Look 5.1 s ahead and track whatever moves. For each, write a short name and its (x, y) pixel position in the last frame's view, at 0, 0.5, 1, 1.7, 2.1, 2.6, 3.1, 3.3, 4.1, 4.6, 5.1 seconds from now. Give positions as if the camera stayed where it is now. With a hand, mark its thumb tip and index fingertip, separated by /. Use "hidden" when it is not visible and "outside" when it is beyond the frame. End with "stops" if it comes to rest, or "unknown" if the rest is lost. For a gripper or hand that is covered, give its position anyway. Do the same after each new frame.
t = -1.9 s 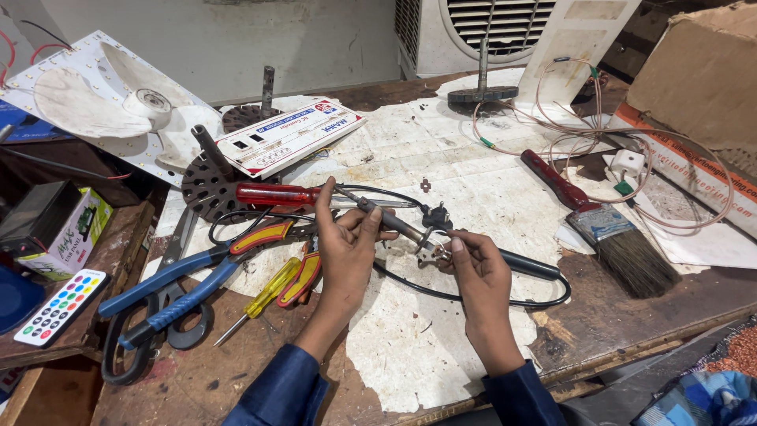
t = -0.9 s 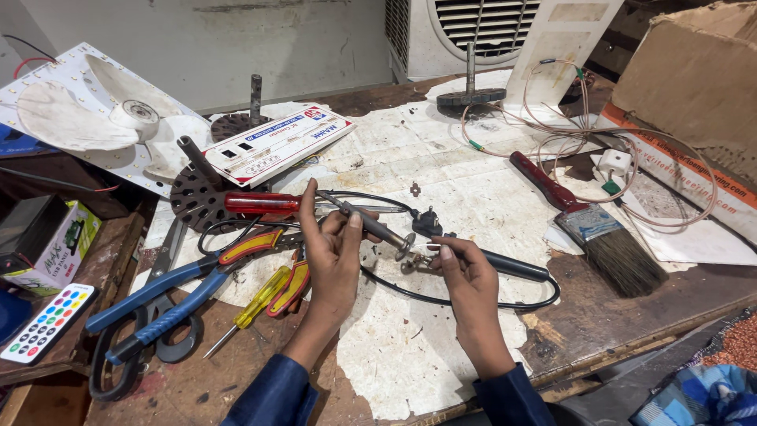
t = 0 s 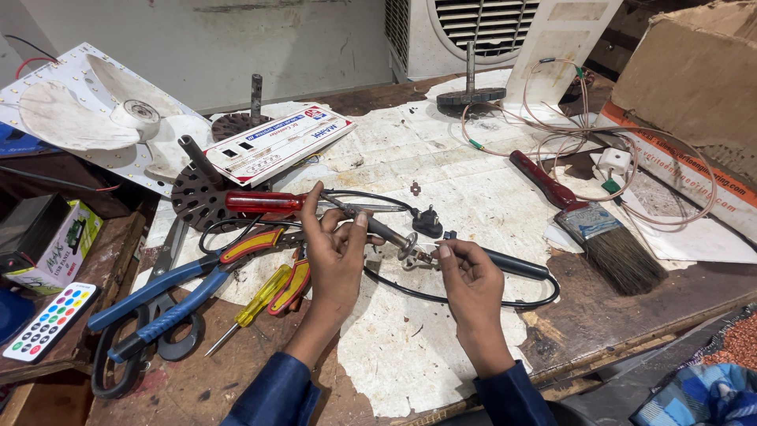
metal soldering iron barrel with heating element: (381, 230) (381, 230) (379, 230) (385, 231) (389, 239) (391, 258) (377, 274) (376, 273) (377, 274) (373, 275) (400, 269)
red and yellow wire stripper: (282, 257) (282, 257) (282, 257) (282, 257) (282, 257) (282, 257) (282, 257) (241, 249) (291, 257) (298, 245) (361, 245)
left hand: (360, 218)/(320, 184) (361, 219)/(322, 183) (359, 219)/(320, 185) (366, 220)/(327, 187) (375, 222)/(346, 196) (363, 234)/(343, 245) (343, 235)/(294, 220) (344, 248)/(266, 216) (336, 262)/(273, 225) (348, 257)/(297, 218) (386, 257)/(343, 225)

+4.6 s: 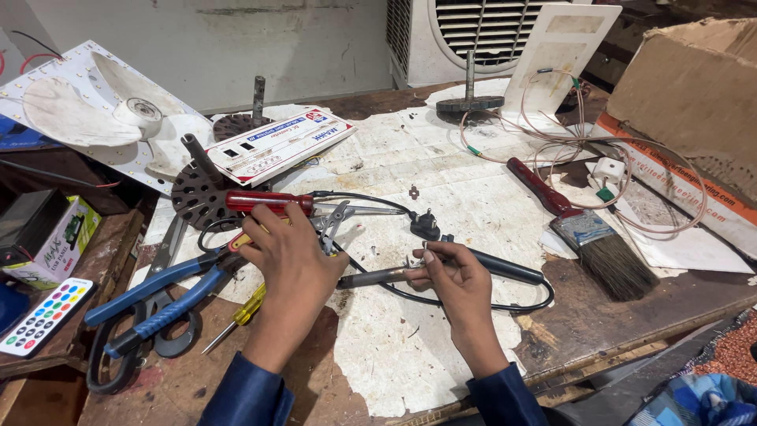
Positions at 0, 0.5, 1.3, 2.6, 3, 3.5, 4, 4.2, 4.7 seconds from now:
metal soldering iron barrel with heating element: (369, 278) (396, 273) (400, 273) hidden hidden hidden hidden hidden hidden
red and yellow wire stripper: (296, 246) (358, 248) (361, 255) (370, 265) stops
left hand: (345, 260)/(295, 219) (383, 260)/(341, 227) (386, 283)/(366, 245) (403, 277)/(384, 257) (398, 281)/(382, 260) (397, 282)/(377, 263) (387, 285)/(374, 262) (388, 286)/(376, 261) (385, 280)/(382, 256)

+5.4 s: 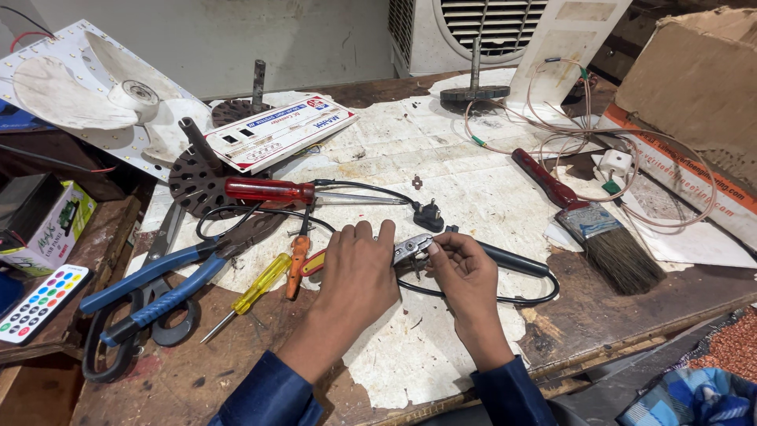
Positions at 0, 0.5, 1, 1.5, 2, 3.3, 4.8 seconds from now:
metal soldering iron barrel with heating element: hidden (394, 267) (379, 272) stops
red and yellow wire stripper: (371, 254) (337, 244) (306, 226) (321, 219) (346, 212) (337, 217) (274, 217)
left hand: (380, 265)/(381, 242) (364, 254)/(356, 224) (339, 239)/(334, 201) (341, 235)/(355, 202) (367, 218)/(355, 161) (341, 232)/(338, 169) (285, 231)/(275, 171)

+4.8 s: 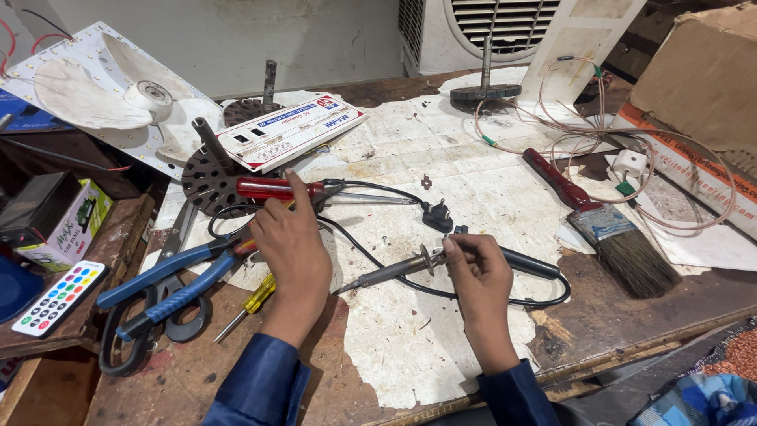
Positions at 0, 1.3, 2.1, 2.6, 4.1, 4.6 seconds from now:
metal soldering iron barrel with heating element: (388, 272) (414, 261) (415, 242) (419, 243) (433, 249) (430, 243)
red and yellow wire stripper: (284, 215) (290, 230) stops
left hand: (294, 230)/(285, 170) (410, 269)/(420, 235) (411, 253)/(422, 213) (409, 255)/(424, 220) (426, 268)/(432, 231) (408, 270)/(425, 224)

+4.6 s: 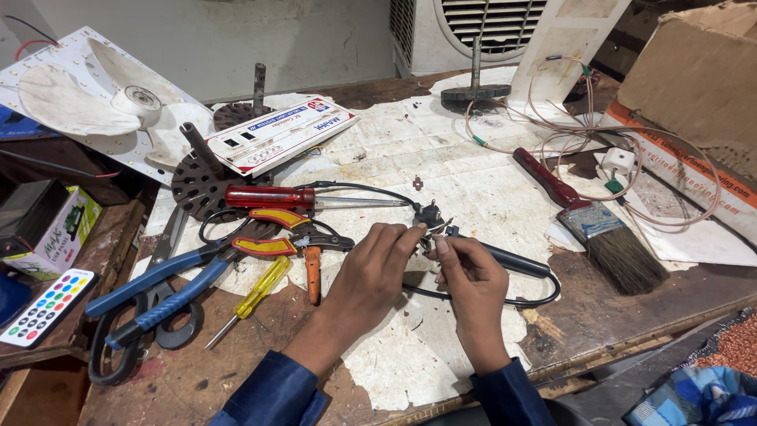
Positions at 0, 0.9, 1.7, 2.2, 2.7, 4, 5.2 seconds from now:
metal soldering iron barrel with heating element: (423, 244) (426, 250) (401, 234) (401, 232) (396, 223) (385, 235) (401, 243)
black soldering iron handle with cord: (509, 259) (509, 259) (502, 255) (502, 255) (506, 252) (496, 235) (490, 237)
left hand: (402, 271)/(418, 225) (411, 267)/(425, 229) (390, 256)/(415, 221) (392, 256)/(419, 226) (388, 250)/(411, 224) (416, 252)/(436, 211) (436, 268)/(456, 235)
right hand: (441, 247)/(437, 242) (448, 244)/(457, 226) (441, 254)/(460, 220) (439, 257)/(461, 221) (452, 253)/(465, 220) (463, 245)/(485, 216) (459, 249)/(483, 218)

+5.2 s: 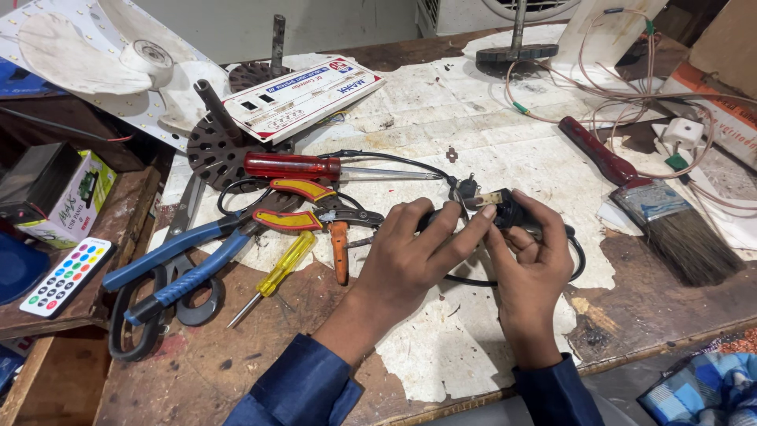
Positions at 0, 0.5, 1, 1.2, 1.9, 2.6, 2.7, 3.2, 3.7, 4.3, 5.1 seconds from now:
metal soldering iron barrel with heating element: (428, 220) (425, 223) (454, 221) (459, 219) (438, 221) (416, 222) (418, 223) (412, 224) (422, 228) (430, 226) (437, 229)
left hand: (464, 247)/(491, 213) (464, 250)/(484, 211) (468, 245)/(484, 205) (465, 245)/(483, 208) (464, 250)/(482, 215) (448, 244)/(467, 212) (448, 246)/(472, 217) (438, 243)/(468, 218) (449, 248)/(478, 227) (454, 251)/(481, 226) (473, 257)/(488, 233)
right hand: (488, 228)/(517, 195) (487, 227)/(520, 193) (489, 227)/(523, 197) (490, 226)/(529, 195) (487, 229)/(518, 202) (478, 232)/(507, 202) (478, 233)/(507, 202) (469, 229)/(499, 201) (480, 230)/(507, 192) (490, 225)/(518, 189) (492, 230)/(508, 192)

